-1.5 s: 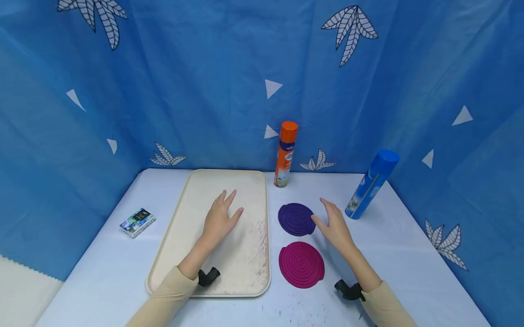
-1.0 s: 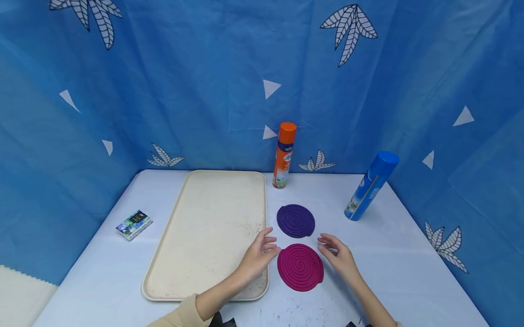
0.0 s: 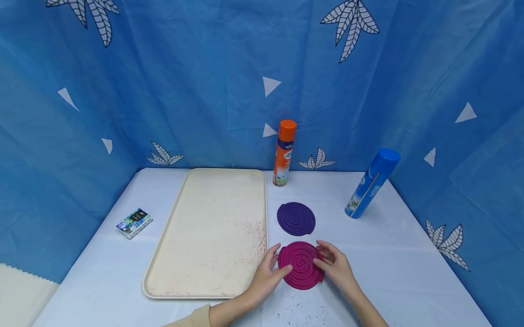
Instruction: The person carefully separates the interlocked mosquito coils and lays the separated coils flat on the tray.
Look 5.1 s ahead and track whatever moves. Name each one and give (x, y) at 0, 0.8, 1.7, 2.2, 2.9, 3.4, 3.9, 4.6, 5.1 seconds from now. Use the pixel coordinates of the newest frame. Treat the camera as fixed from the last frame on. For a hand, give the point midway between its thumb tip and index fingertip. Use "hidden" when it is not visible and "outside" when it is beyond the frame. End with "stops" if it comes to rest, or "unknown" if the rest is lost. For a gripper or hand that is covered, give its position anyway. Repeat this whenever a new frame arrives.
magenta mosquito coil: (300, 265) (298, 250) (273, 185) (271, 190) (271, 193) (272, 194) (269, 196) (271, 190) (269, 187)
magenta mosquito coil: (300, 265) (298, 250) (273, 185) (273, 190) (273, 194) (275, 194) (272, 197) (272, 191) (270, 189)
left hand: (285, 257) (276, 238) (253, 182) (267, 192) (262, 193) (251, 186) (249, 184) stops
right hand: (316, 252) (316, 236) (290, 181) (282, 184) (287, 188) (292, 187) (290, 190) (286, 190) (284, 192)

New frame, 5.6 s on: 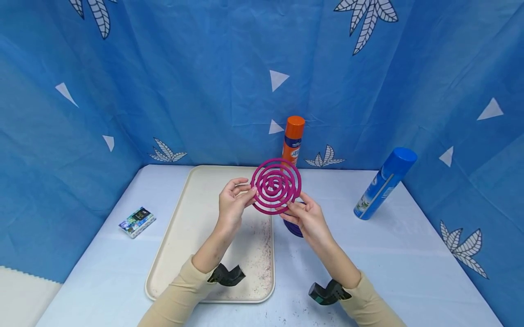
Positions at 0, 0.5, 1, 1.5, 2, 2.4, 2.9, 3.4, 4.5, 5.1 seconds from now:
magenta mosquito coil: (275, 183) (263, 177) (234, 167) (213, 183) (210, 189) stops
magenta mosquito coil: (274, 192) (277, 189) (280, 189) (277, 190) (270, 191) (253, 186) (247, 188) stops
left hand: (251, 184) (239, 177) (211, 170) (195, 183) (189, 187) (186, 186) (190, 180) (199, 181) (288, 219) (279, 215)
right hand: (289, 195) (297, 190) (300, 188) (297, 190) (288, 191) (268, 185) (260, 187) (274, 187) (316, 216) (314, 213)

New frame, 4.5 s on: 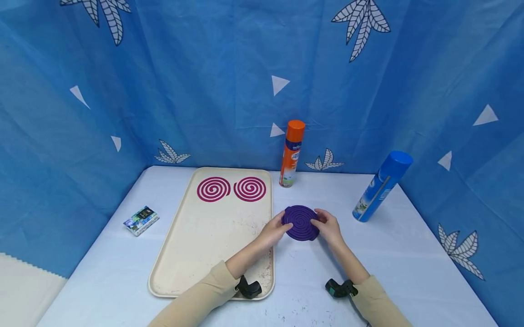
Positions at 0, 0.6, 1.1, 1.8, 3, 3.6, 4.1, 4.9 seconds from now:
purple mosquito coil: (300, 223) (300, 221) (280, 193) (275, 191) (272, 187) (269, 188) (262, 183) (220, 193)
purple mosquito coil: (300, 223) (300, 221) (280, 193) (275, 191) (276, 189) (273, 190) (277, 187) (277, 187)
left hand: (288, 219) (279, 214) (261, 191) (270, 198) (251, 186) (250, 184) (243, 181) (201, 191)
right hand: (315, 216) (313, 213) (298, 192) (289, 191) (294, 187) (295, 189) (298, 185) (299, 186)

